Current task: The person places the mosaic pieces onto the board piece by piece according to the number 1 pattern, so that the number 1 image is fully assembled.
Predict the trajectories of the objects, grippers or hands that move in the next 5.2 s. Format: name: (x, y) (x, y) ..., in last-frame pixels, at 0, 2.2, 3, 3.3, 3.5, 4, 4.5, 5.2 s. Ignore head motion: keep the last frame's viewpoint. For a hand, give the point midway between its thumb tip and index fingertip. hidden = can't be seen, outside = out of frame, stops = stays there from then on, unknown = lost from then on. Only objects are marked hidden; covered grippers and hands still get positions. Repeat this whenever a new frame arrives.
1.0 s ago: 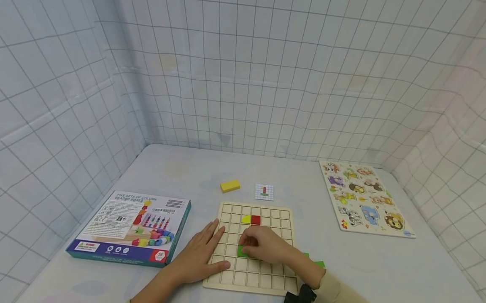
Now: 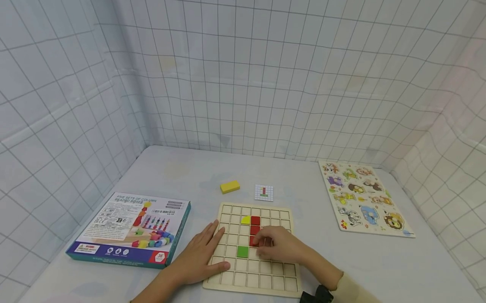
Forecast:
green square mosaic tile: hidden (304, 256) (291, 252) (284, 249) (278, 248) (266, 249) (255, 252) (254, 254)
right hand: (247, 249) (291, 256) (277, 244) (271, 242) (265, 241) (253, 242) (243, 247) (242, 251)

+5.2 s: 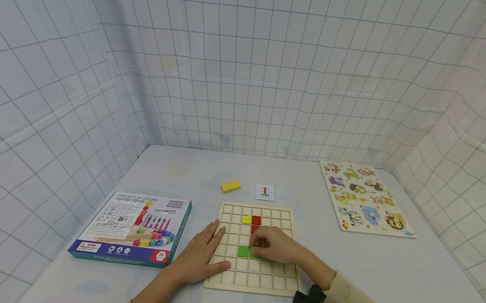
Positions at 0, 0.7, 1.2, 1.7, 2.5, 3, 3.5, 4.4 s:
green square mosaic tile: (320, 268) (320, 268) (320, 268) (320, 268) (322, 267) (319, 258) (319, 256) (299, 245)
right hand: (242, 251) (252, 250) (267, 251) (282, 250) (302, 263) (306, 259) (305, 257) (286, 244)

